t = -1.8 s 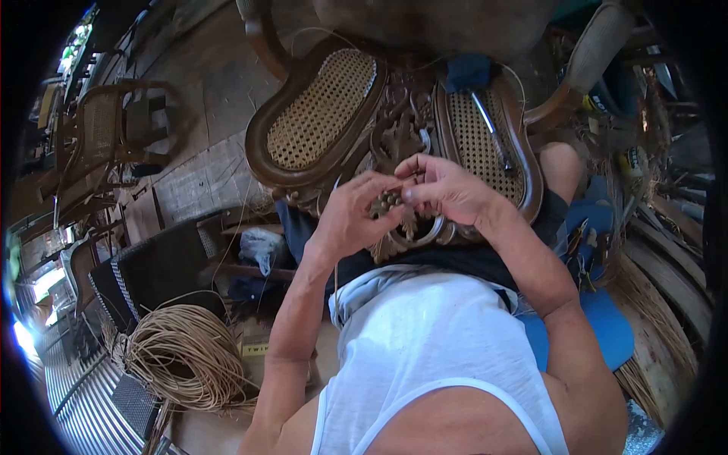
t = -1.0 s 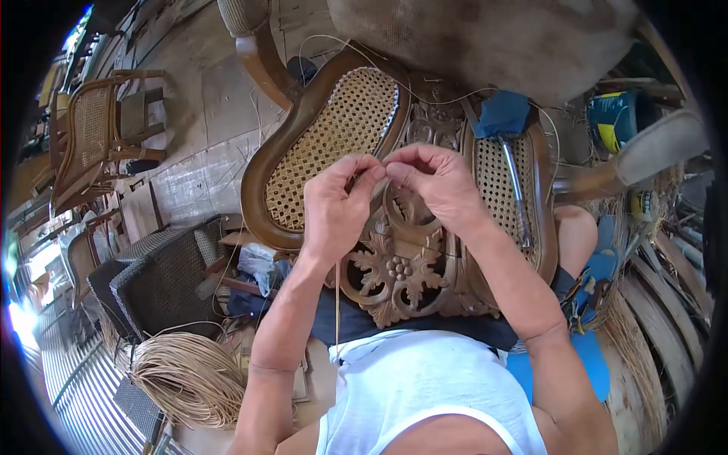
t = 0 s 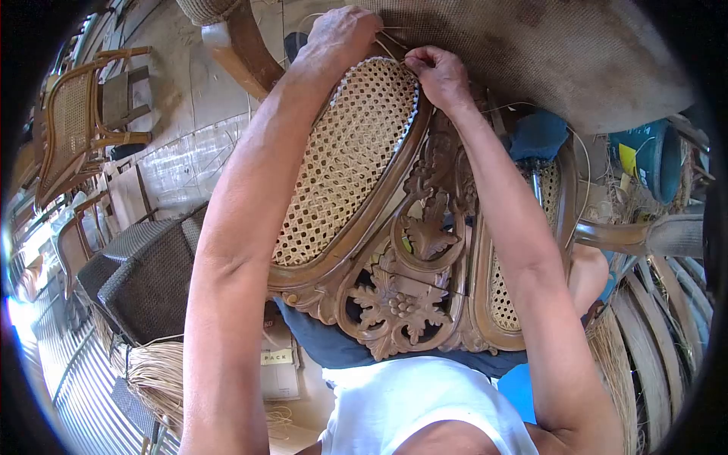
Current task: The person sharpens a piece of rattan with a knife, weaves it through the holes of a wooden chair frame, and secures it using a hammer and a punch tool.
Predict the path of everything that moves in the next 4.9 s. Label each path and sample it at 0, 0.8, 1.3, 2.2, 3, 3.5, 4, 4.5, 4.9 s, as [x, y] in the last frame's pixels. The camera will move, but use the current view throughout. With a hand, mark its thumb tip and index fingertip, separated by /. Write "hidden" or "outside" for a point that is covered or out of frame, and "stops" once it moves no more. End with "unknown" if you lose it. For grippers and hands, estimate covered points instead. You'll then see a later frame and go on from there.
hammer with metal handle: [537, 185] [537, 185] [537, 185] [537, 185] [537, 185] [540, 200] [444, 89] [433, 79] [421, 78]
thick rattan strip: [285, 206] [243, 125] [246, 124] [248, 122] [384, 25] [249, 127] stops
long thin rattan strand: [406, 59] [409, 59] [409, 55] [400, 53] [481, 113] stops
left hand: [369, 37]/[373, 32] [398, 41]/[398, 37] [397, 39]/[400, 36] [370, 38]/[369, 36] [383, 41]/[370, 33] stops
right hand: [406, 59]/[409, 56] [406, 60]/[405, 58] [404, 62]/[403, 58] [396, 59]/[400, 55] [441, 91]/[463, 77] [536, 214]/[541, 207] [442, 100]/[451, 94] [439, 95]/[444, 84] [430, 92]/[434, 84]

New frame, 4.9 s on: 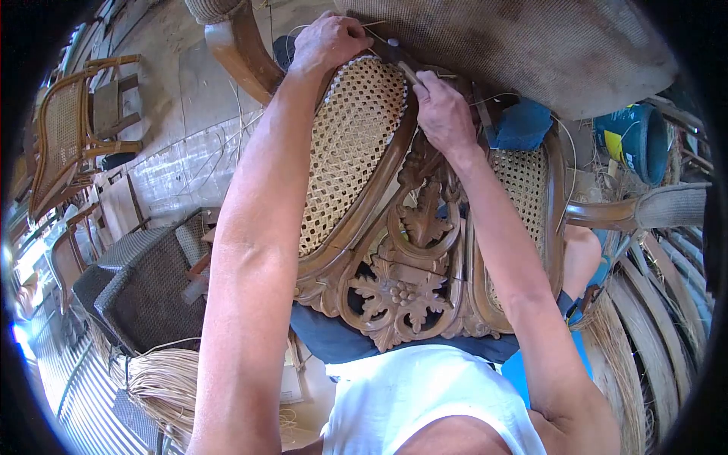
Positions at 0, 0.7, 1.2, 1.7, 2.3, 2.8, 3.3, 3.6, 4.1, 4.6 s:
hammer with metal handle: [409, 74] [412, 72] [517, 187] [532, 183] [529, 202] stops
flat steel knife: [482, 114] [482, 114] [482, 114] [482, 114] hidden hidden [503, 173] [491, 285] [467, 290] [462, 286]
thick rattan strip: [243, 131] [244, 129] [242, 138] [253, 214] [284, 327] [314, 319] [355, 334] [387, 334] [391, 352] [401, 343]
left hand: [370, 43]/[361, 35] [374, 41]/[361, 32] [384, 52]/[360, 30] [333, 54]/[312, 33] [284, 340]/[291, 325] [310, 329]/[322, 329] [351, 348]/[363, 342] [380, 348]/[390, 342] [385, 366]/[395, 357] [396, 357]/[404, 347]
right hand: [419, 86]/[423, 79] [419, 83]/[423, 76] [513, 206]/[517, 201] [533, 194]/[540, 183] [470, 163]/[473, 154] [498, 176]/[506, 161] [522, 207]/[518, 205] [490, 336]/[486, 331] [456, 348]/[464, 347] [445, 338]/[453, 335]

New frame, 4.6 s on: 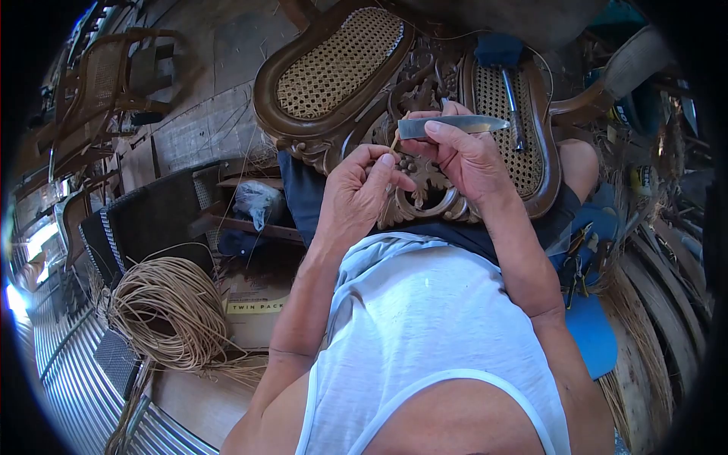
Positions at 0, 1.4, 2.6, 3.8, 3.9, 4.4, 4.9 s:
flat steel knife: [453, 125] [469, 70] [455, 49] stops
thick rattan strip: [395, 141] [346, 124] [304, 170] [293, 117] [295, 116] [288, 139] [277, 152]
long thin rattan strand: [452, 39] [452, 39] [452, 39] [452, 39] [452, 39] [418, 29] [417, 32]
left hand: [391, 153]/[400, 159] [343, 129]/[355, 137] [407, 163]/[407, 140] [383, 29]/[382, 30] [384, 29]/[383, 30] outside outside
right hand: [436, 122]/[444, 126] [464, 83]/[472, 81] [415, 148]/[406, 133] [392, 30]/[388, 32] [393, 30]/[390, 32] [417, 16]/[419, 19] [417, 23]/[419, 23]

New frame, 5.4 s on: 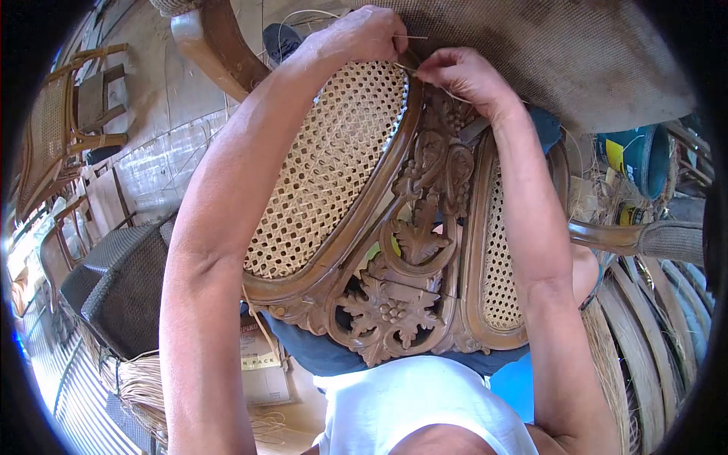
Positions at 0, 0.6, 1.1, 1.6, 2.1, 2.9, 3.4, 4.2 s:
thick rattan strip: [255, 316] [258, 323] [264, 332] [267, 338] [238, 114] [237, 119] [235, 124] [232, 126]
long thin rattan strand: [444, 90] [429, 76] [495, 103] [494, 105] [484, 108] [479, 99] [527, 105] [496, 156]
left hand: [389, 47]/[395, 45] [396, 58]/[406, 56] [396, 59]/[404, 57] [391, 60]/[404, 58] [391, 60]/[402, 58] [391, 50]/[393, 44] stops
right hand: [420, 79]/[418, 75] [418, 62]/[417, 59] [410, 69]/[411, 63] [409, 70]/[411, 67] [407, 69]/[410, 66] [401, 71]/[405, 66] [553, 121]/[557, 118] [577, 359]/[584, 342]

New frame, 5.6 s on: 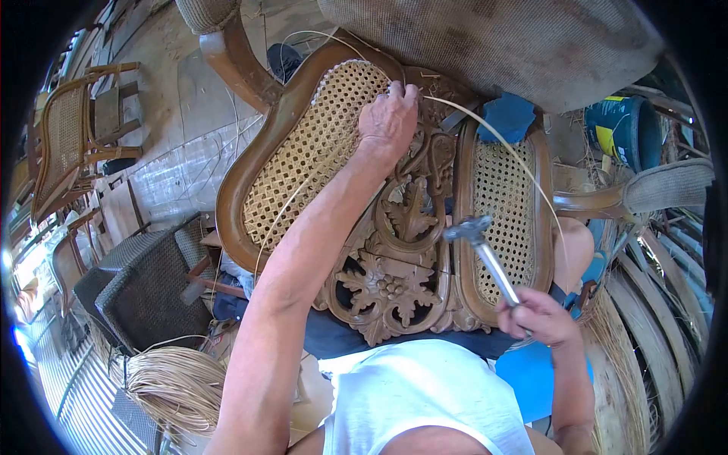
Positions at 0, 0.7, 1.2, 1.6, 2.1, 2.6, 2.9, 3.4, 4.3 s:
hammer with metal handle: [495, 271] [489, 181] stops
thick rattan strip: [290, 202] [293, 188] [264, 81] [258, 97] [259, 96] [265, 239] [282, 329] [333, 323] [321, 374]
long thin rattan strand: [483, 124] [481, 142] [491, 141] [486, 141] [396, 95] [528, 257] [465, 222] [421, 236] [421, 236]
left hand: [405, 107]/[407, 95] [394, 95]/[388, 76] [378, 65]/[371, 52] [383, 75]/[373, 63] [385, 76]/[376, 68] [378, 70]/[367, 62] [404, 101]/[401, 89] [425, 178]/[426, 165] [370, 160]/[354, 149]
right hand: [513, 307]/[504, 304] [504, 259]/[518, 238] [433, 118]/[440, 99] [409, 98]/[415, 88] [406, 105]/[410, 99] [408, 132]/[410, 123] [473, 221]/[482, 197] [547, 305]/[547, 304] [536, 291]/[540, 291]

